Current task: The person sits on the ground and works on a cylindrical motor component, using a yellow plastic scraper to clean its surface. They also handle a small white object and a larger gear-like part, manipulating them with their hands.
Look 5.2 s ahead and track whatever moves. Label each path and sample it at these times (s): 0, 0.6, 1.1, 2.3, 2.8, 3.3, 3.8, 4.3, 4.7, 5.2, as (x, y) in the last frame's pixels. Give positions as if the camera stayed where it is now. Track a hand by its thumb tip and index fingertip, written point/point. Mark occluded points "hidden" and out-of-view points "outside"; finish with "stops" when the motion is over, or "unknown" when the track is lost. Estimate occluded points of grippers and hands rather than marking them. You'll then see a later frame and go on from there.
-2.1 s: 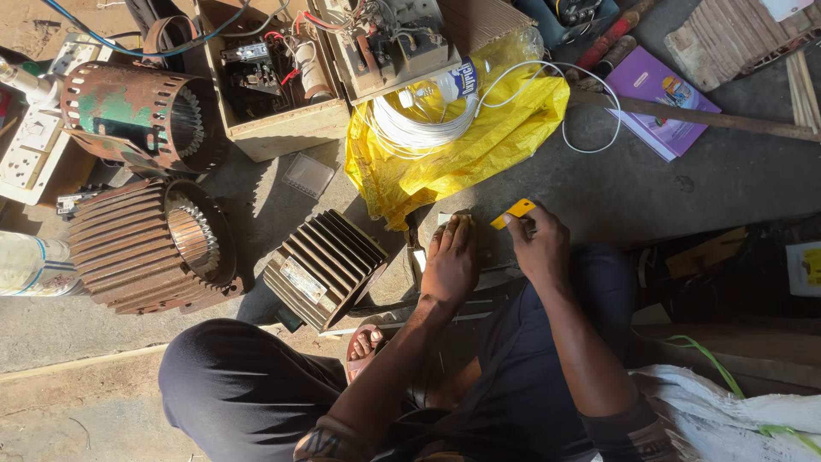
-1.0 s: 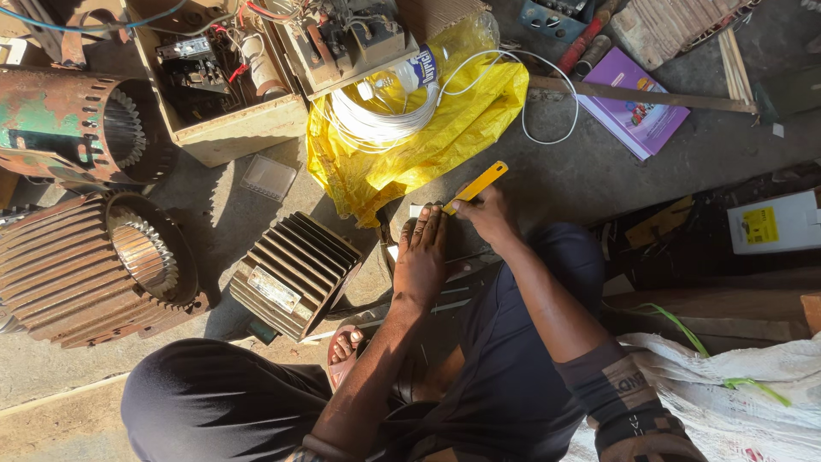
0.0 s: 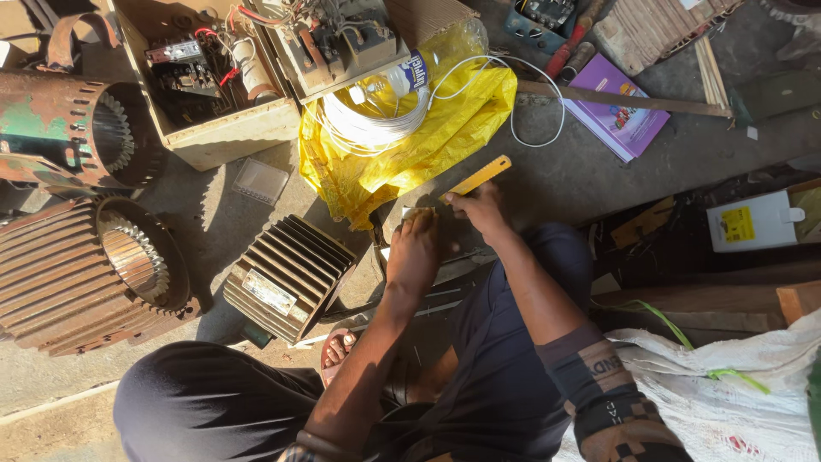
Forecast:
yellow utility knife: (478, 178) (465, 221) (464, 231) (468, 216) (480, 187) (475, 172) (503, 179) (513, 175) (512, 172) (502, 172)
small whitish insulation strip: (412, 212) (433, 209) (435, 211) (432, 204) (427, 201) (422, 198) (419, 206) (417, 214) hidden hidden
left hand: (451, 243)/(434, 213) (423, 173)/(423, 172) (426, 184)/(425, 180) (423, 178)/(422, 176) (440, 231)/(444, 210) (450, 239)/(441, 209) (428, 210)/(434, 203) (410, 200)/(399, 196) (421, 227)/(424, 214) (428, 219)/(428, 211)
right hand: (448, 196)/(454, 189) (443, 216)/(448, 210) (446, 221)/(444, 216) (444, 214)/(447, 207) (450, 203)/(452, 195) (448, 198)/(457, 185) (466, 181)/(467, 180) (477, 168)/(478, 168) (477, 167)/(476, 167) (468, 169)/(466, 169)

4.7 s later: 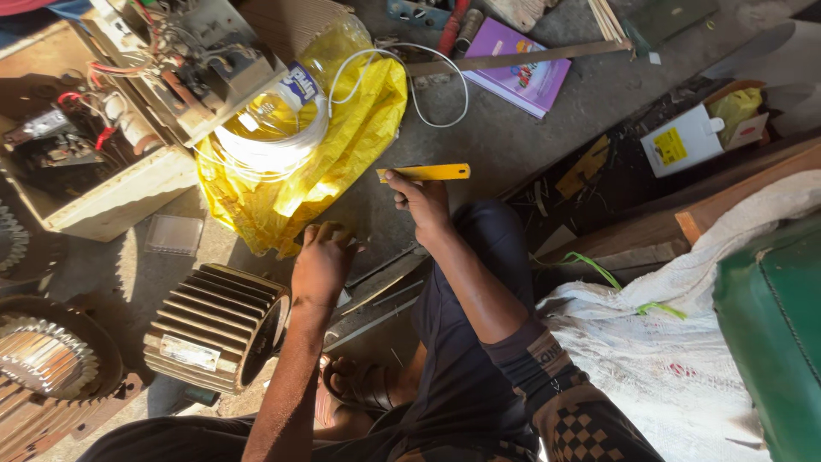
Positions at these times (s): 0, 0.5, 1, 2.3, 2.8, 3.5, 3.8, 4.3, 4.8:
yellow utility knife: (426, 172) (415, 175) (412, 180) (397, 183) (395, 202) (377, 226) (368, 226) (377, 244) (362, 240)
left hand: (352, 246)/(353, 233) (357, 237)/(356, 229) (351, 229)/(353, 219) (370, 229)/(365, 224) (354, 212)/(343, 203) (351, 197)/(344, 189) (353, 200)/(346, 191) (361, 207)/(355, 201) (358, 211)/(355, 205)
right hand: (389, 176)/(390, 175) (380, 180)/(381, 180) (379, 192)/(382, 190) (374, 206)/(377, 202) (378, 217)/(381, 207) (367, 224)/(366, 216) (364, 224)/(360, 216) (367, 239)/(362, 231) (362, 237)/(361, 229)

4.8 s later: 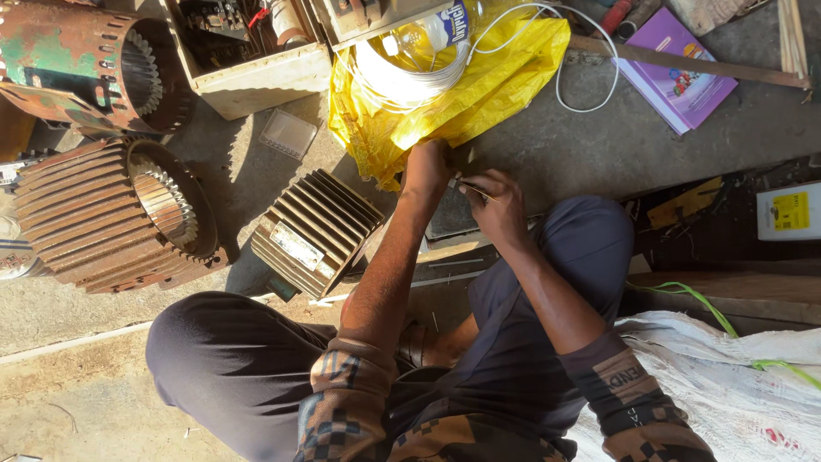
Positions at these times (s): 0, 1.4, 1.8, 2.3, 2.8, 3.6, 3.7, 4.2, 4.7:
yellow utility knife: (475, 190) (503, 177) (503, 155) (512, 145) (500, 151) stops
small whitish insulation strip: (453, 182) (457, 172) (461, 173) (461, 175) (466, 198) (431, 204) (429, 208) (438, 226) (430, 227)
left hand: (452, 160)/(450, 153) (452, 166)/(452, 159) (457, 172)/(452, 165) (452, 176)/(459, 166) (461, 167)/(461, 163) (415, 212)/(414, 211) (415, 215)/(412, 209) (432, 232)/(426, 230) (429, 229)/(427, 223)
right hand: (462, 187)/(464, 179) (468, 185)/(473, 177) (468, 175)/(475, 167) (475, 159)/(481, 160) (473, 189)/(473, 174) (444, 211)/(443, 202) (445, 212)/(444, 206) (448, 217)/(447, 206) (438, 237)/(441, 219)

